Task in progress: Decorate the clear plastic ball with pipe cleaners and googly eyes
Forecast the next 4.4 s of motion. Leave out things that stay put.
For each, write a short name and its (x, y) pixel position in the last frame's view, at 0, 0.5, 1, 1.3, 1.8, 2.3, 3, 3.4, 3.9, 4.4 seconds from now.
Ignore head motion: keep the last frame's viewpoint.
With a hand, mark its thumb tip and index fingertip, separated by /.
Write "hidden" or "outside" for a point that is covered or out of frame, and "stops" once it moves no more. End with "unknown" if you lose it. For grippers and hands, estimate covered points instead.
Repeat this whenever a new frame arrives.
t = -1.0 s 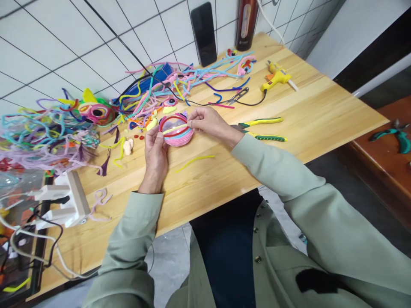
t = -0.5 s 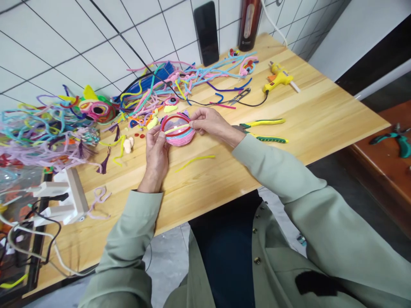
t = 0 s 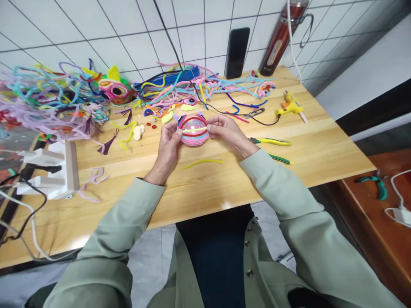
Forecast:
left hand: (181, 130)/(177, 125) (180, 129)/(178, 126) (180, 130)/(180, 125) (180, 130)/(179, 124) (180, 130)/(180, 125) (181, 129)/(179, 126) (184, 131)/(182, 124) (194, 137)/(181, 125) (190, 139)/(190, 137) (191, 139)/(191, 138)
right hand: (203, 129)/(207, 124) (201, 128)/(207, 124) (201, 129)/(207, 125) (201, 129)/(207, 125) (202, 130)/(207, 125) (203, 130)/(208, 125) (197, 137)/(194, 131) (201, 127)/(202, 129) (194, 136)/(195, 135) (194, 136)/(195, 137)

